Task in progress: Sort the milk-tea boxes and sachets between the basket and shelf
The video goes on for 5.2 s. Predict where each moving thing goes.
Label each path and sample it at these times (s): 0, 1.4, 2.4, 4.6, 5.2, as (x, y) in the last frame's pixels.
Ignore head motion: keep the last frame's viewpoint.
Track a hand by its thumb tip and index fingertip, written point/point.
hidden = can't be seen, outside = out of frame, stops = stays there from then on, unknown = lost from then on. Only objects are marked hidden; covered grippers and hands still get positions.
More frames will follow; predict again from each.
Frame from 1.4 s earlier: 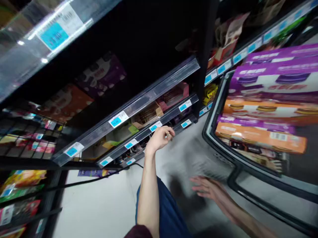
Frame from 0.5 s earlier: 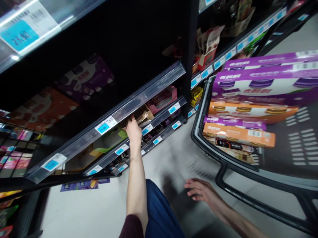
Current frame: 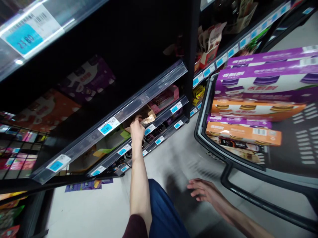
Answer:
black milk-tea sachet: (237, 144) (237, 144) (237, 144) (254, 145) (261, 108)
left hand: (139, 124)/(142, 116) (145, 122)/(148, 119) (261, 178)/(256, 160) (261, 169)/(258, 154) (253, 157)/(247, 140)
right hand: (194, 180)/(190, 183) (191, 184)/(187, 185) outside/(196, 236) (231, 138)/(232, 135) (256, 122)/(245, 114)

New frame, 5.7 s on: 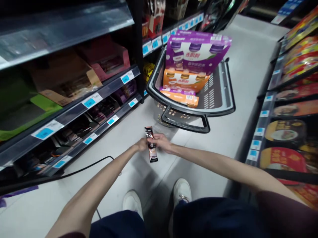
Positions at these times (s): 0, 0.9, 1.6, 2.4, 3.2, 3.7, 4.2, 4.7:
black milk-tea sachet: (151, 144) (161, 155) (159, 153) (159, 153) (167, 161) (167, 154) (158, 150) (160, 146)
left hand: (154, 138)/(153, 139) (166, 147)/(163, 145) unknown
right hand: (146, 142)/(149, 141) (158, 155)/(158, 152) (160, 157)/(156, 153) (157, 155)/(157, 154) (157, 156)/(161, 159) (164, 153)/(165, 152) (157, 159)/(157, 155) (158, 155)/(159, 153)

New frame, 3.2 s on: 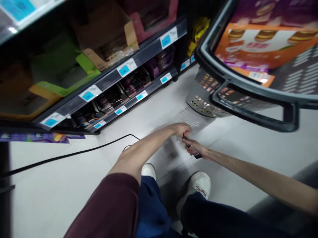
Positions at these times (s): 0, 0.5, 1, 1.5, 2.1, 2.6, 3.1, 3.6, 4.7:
black milk-tea sachet: (192, 147) (193, 140) (184, 134) (187, 131) (191, 125) (150, 113) (111, 102) hidden hidden
gray wheeled shopping basket: (261, 69) (261, 69) (261, 69) (261, 69) (261, 69) (261, 69) (261, 69) (261, 69) (284, 52)
left hand: (183, 136)/(185, 137) (191, 134)/(194, 124) (186, 127)/(188, 122) (188, 118)/(187, 117) (197, 129)/(192, 123) (147, 116)/(151, 113) (107, 106)/(106, 99) (111, 103)/(109, 95) (139, 116)/(139, 118)
right hand: (181, 139)/(185, 144) (189, 139)/(190, 138) (181, 143)/(181, 139) (183, 140)/(184, 137) (187, 138)/(186, 134) (171, 144)/(169, 142) (170, 146)/(168, 145) (177, 147)/(174, 146) (241, 102)/(253, 96)

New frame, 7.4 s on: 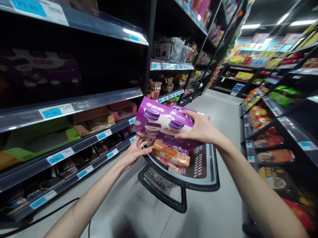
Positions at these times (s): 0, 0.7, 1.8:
purple taro milk-tea box: (168, 126) (155, 122) (155, 125)
left hand: (153, 150)/(151, 137) (157, 136)/(155, 129) (158, 138)/(156, 132)
right hand: (176, 136)/(177, 114) (185, 123)/(174, 121) (186, 124)/(175, 122)

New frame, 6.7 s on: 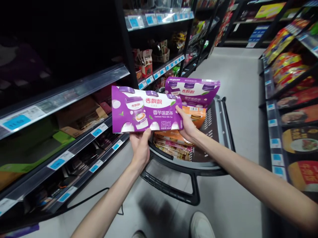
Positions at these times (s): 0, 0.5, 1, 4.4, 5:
purple taro milk-tea box: (147, 110) (149, 112) (159, 112) outside outside
orange milk-tea box: (195, 116) (195, 116) (195, 116) (195, 116) (183, 113)
left hand: (151, 127)/(141, 119) (150, 127)/(140, 121) (140, 125)/(133, 117) (53, 69)/(60, 59) (159, 118)/(162, 113)
right hand: (175, 106)/(171, 108) (174, 107)/(168, 109) (173, 113)/(173, 109) (155, 151)/(147, 145) (164, 122)/(160, 120)

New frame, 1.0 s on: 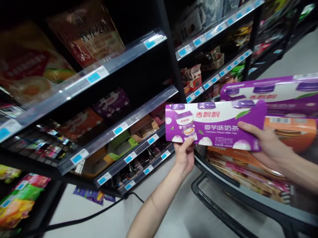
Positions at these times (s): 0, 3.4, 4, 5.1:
purple taro milk-tea box: (215, 124) (119, 103) (119, 103) hidden
purple taro milk-tea box: (276, 95) (276, 95) (276, 95) (271, 90)
orange milk-tea box: (288, 132) (288, 132) (257, 125) (249, 124)
left hand: (192, 136)/(183, 128) (135, 99)/(138, 92) (214, 129)/(219, 125) (217, 129)/(219, 126)
right hand: (236, 125)/(235, 120) (210, 165)/(200, 157) (222, 135)/(216, 132) (292, 102)/outside

